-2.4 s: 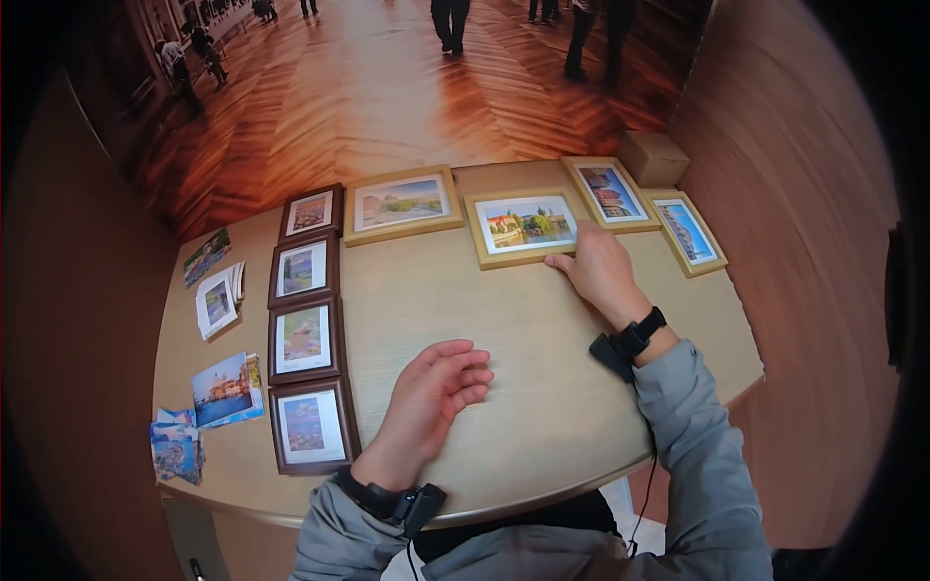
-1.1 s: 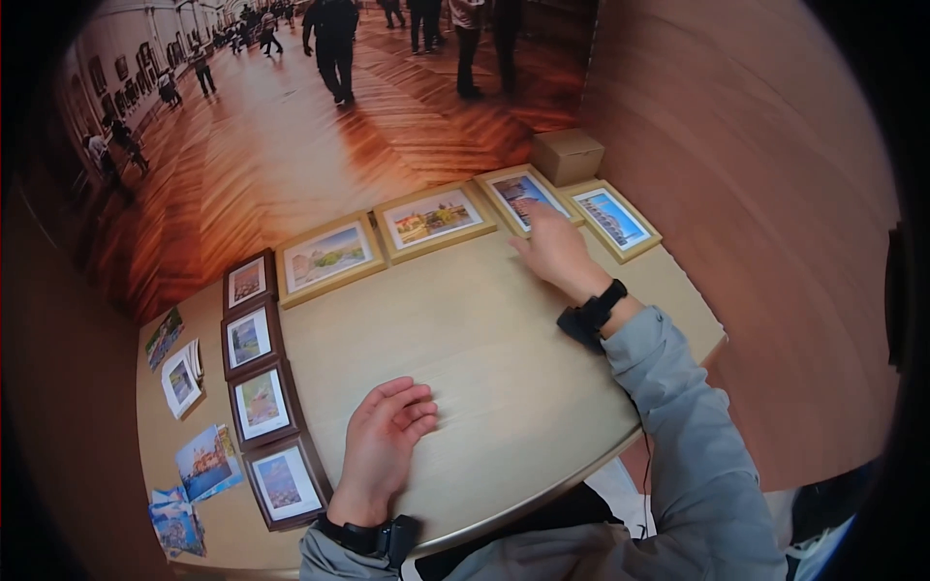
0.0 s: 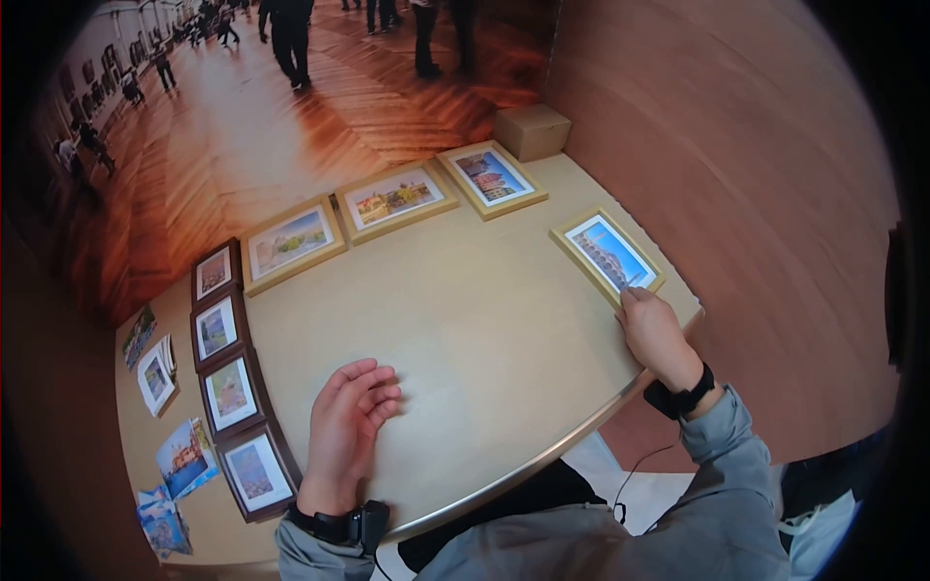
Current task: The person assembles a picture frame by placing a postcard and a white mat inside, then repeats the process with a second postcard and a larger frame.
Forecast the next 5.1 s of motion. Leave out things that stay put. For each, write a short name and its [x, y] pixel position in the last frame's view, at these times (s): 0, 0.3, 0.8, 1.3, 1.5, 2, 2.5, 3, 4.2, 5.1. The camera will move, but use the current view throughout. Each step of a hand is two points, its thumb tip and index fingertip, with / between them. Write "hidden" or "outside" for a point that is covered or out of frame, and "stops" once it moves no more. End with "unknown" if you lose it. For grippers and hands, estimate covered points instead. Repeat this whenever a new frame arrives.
gold wooden picture frame: [609, 257] [501, 321] [420, 404] [405, 409] [400, 412] [347, 267] [351, 328] [393, 295] [395, 337] [392, 362]
clear plastic sheet: hidden hidden [423, 402] [408, 408] [402, 410] [401, 415] [401, 415] [401, 415] [437, 456] [391, 355]
white mat: [609, 257] [502, 321] [420, 403] [406, 409] [400, 411] [401, 415] [401, 415] [401, 415] [443, 459] [447, 461]
mosque postcard: [610, 256] [502, 319] [421, 402] [406, 407] [399, 411] [402, 414] [402, 414] [402, 414] [443, 458] [445, 461]
left hand: [361, 376]/[372, 364] [351, 372]/[352, 359] [349, 381]/[342, 364] [341, 387]/[332, 373] [322, 377]/[324, 371] [336, 374]/[355, 352] [284, 363]/[310, 350] [321, 382]/[315, 367] [386, 446]/[373, 433] [316, 367]/[345, 374]
right hand: [620, 317]/[625, 307] [570, 376]/[558, 351] [521, 426]/[492, 409] [503, 437]/[491, 416] [500, 430]/[494, 412] [436, 363]/[408, 356] [449, 256]/[429, 269] [455, 267]/[455, 282] [460, 333]/[481, 329] [450, 317]/[445, 311]

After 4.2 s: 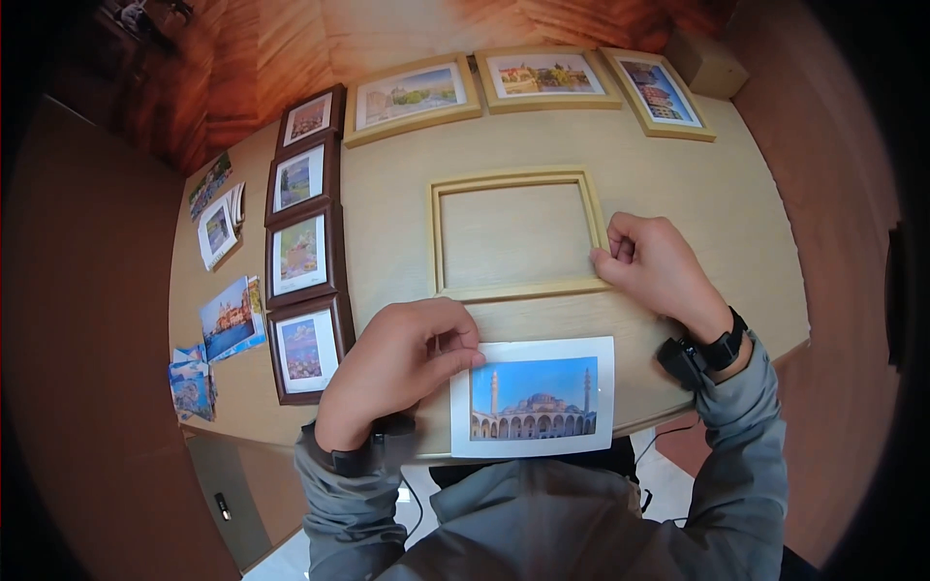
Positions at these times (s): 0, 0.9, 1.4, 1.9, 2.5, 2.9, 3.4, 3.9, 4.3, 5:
gold wooden picture frame: [519, 232] [514, 264] [514, 264] [509, 261] [512, 261] [511, 262] [510, 262] stops
clear plastic sheet: [532, 398] [522, 257] [508, 253] [510, 264] stops
white mat: [532, 398] [531, 398] [531, 398] [531, 398] [531, 398] [531, 398] [532, 397] [529, 397] [523, 399] [515, 253]
left hand: [472, 363]/[462, 344] [419, 248]/[451, 264] [436, 263]/[426, 252] [440, 286]/[414, 249] stops
right hand: [598, 254]/[621, 258] [605, 233]/[600, 225] [587, 238]/[591, 249] [586, 243]/[594, 258] [581, 259]/[609, 261] [581, 254]/[607, 259] [606, 353]/[622, 318] [605, 363]/[617, 334] [605, 366]/[618, 345] [599, 290]/[589, 265]

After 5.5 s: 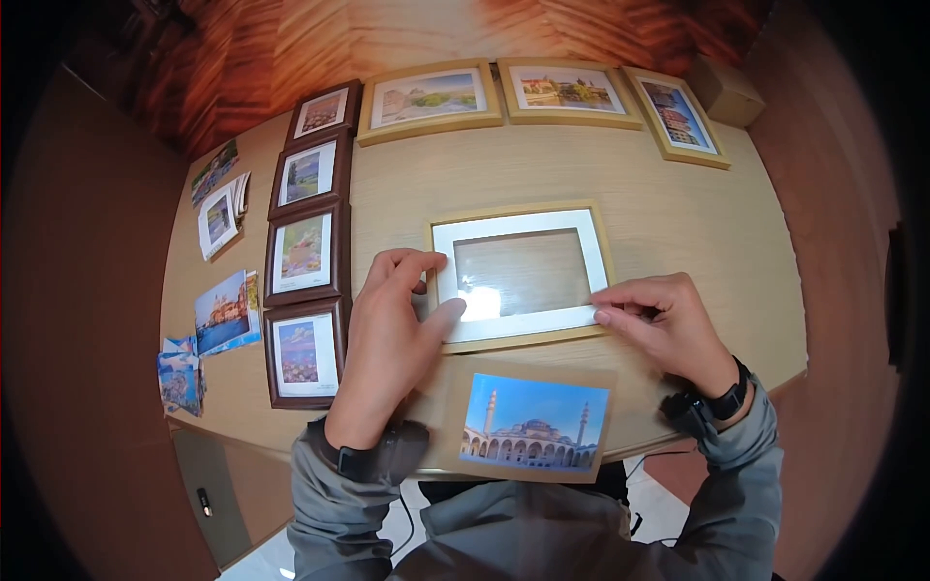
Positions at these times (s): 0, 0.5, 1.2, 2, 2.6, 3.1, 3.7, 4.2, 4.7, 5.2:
Venice canal postcard: [222, 311] [222, 311] [226, 312] [194, 300] [448, 232] [501, 275] [512, 257] [516, 260] [435, 376] [525, 220]
left hand: [454, 308]/[442, 266] [438, 289]/[420, 255] [238, 330]/[205, 322] [187, 319]/[186, 323] [414, 302]/[414, 239] [501, 331]/[542, 277] [455, 282]/[423, 218] [430, 263]/[416, 220] [502, 331]/[522, 316] [408, 256]/[429, 243]
right hand: [600, 317]/[596, 295] [611, 296]/[604, 242] [611, 280]/[609, 239] [612, 289]/[611, 247] [626, 274]/[613, 259] [569, 274]/[557, 285] [598, 259]/[589, 264] [606, 265]/[597, 268] [541, 326]/[526, 303] [603, 207]/[598, 217]

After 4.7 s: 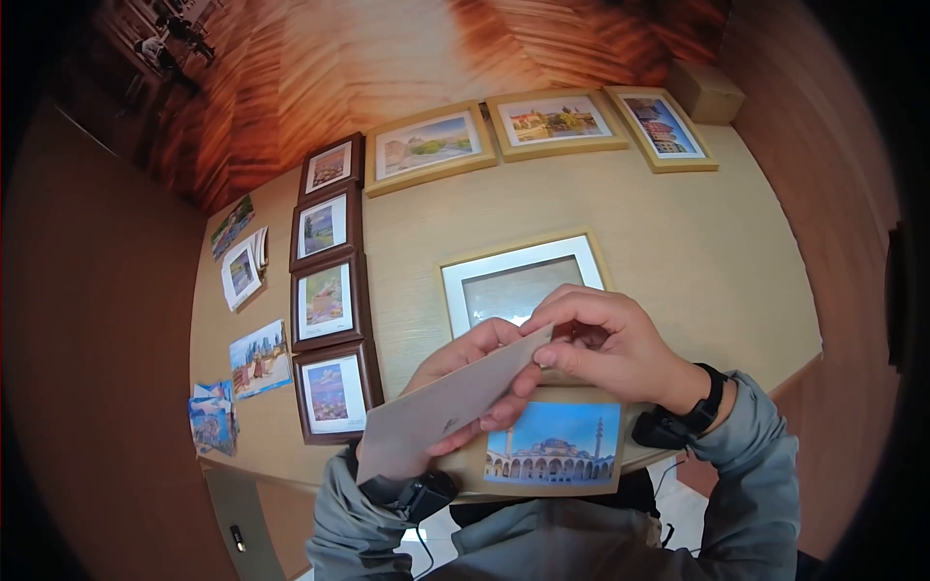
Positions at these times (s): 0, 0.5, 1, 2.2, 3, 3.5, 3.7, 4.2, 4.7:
Venice canal postcard: [453, 404] [527, 254] [528, 297] [536, 304] [527, 301] stops
left hand: [507, 359]/[526, 344] [422, 299]/[439, 285] [447, 324]/[453, 300] [463, 350]/[470, 315] stops
right hand: [545, 351]/[530, 332] [595, 233]/[592, 243] [585, 259]/[586, 269] [585, 269]/[588, 263] [594, 331]/[584, 281] [595, 328]/[584, 283] [594, 328]/[585, 283] [603, 298]/[595, 270] [605, 288]/[597, 267]

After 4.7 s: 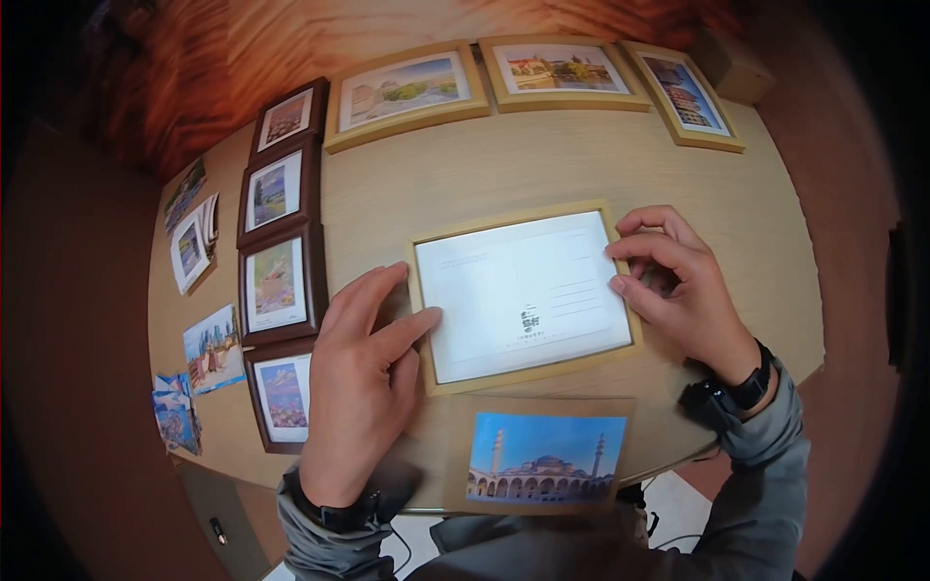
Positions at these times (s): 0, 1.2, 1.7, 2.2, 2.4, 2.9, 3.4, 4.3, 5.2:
left hand: [390, 349]/[428, 310] [403, 351]/[437, 314] [399, 351]/[439, 309] [404, 354]/[436, 313] [404, 352]/[437, 313] [402, 352]/[436, 312] [403, 354]/[437, 311] [413, 326]/[430, 264] [413, 325]/[430, 264]
right hand: [622, 282]/[615, 257] [621, 288]/[609, 267] [622, 287]/[607, 269] [622, 289]/[607, 271] [622, 290]/[607, 272] [622, 291]/[606, 273] [623, 291]/[607, 273] [614, 254]/[593, 230] [614, 255]/[594, 230]

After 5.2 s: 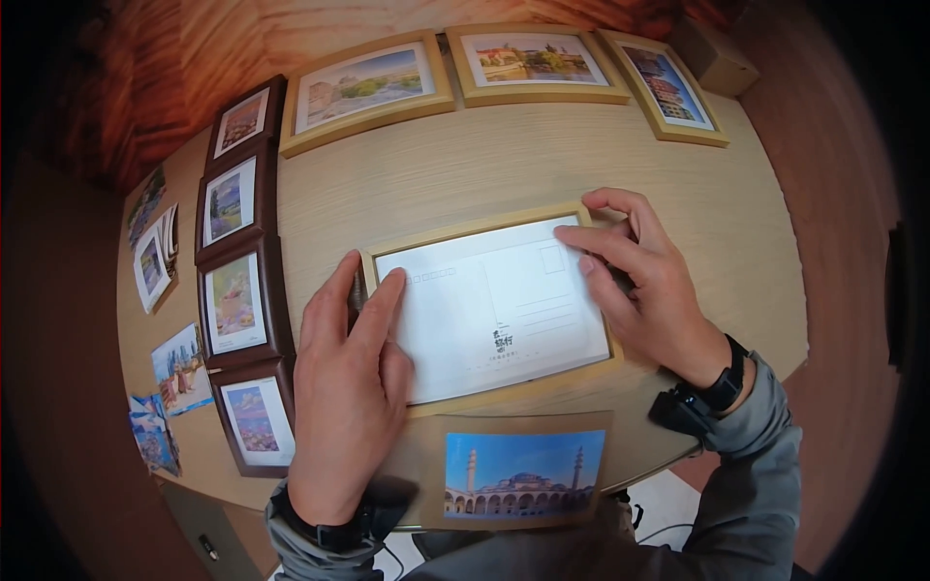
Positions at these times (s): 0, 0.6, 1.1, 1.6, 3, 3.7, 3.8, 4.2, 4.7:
mosque postcard: [523, 475] [523, 475] [523, 475] [527, 489] [184, 546] [150, 441] [144, 467] [155, 548] [155, 548]
brown backing board: [516, 471] [516, 471] [516, 471] [516, 471] [516, 471] [516, 471] [516, 471] [520, 466] [453, 477]
left hand: [376, 346]/[391, 281] [377, 347]/[389, 280] [375, 347]/[375, 302] [495, 511]/[513, 452] [201, 529]/[190, 538] [152, 455]/[147, 441] [158, 474]/[150, 455] [526, 535]/[528, 489] [426, 563]/[409, 554]
right hand: [591, 262]/[569, 237] [590, 263]/[569, 237] [598, 250]/[587, 216] [624, 240]/[620, 215] [621, 233]/[609, 222] [617, 232]/[613, 220] [619, 233]/[614, 219] [624, 240]/[615, 228] [634, 247]/[618, 235]

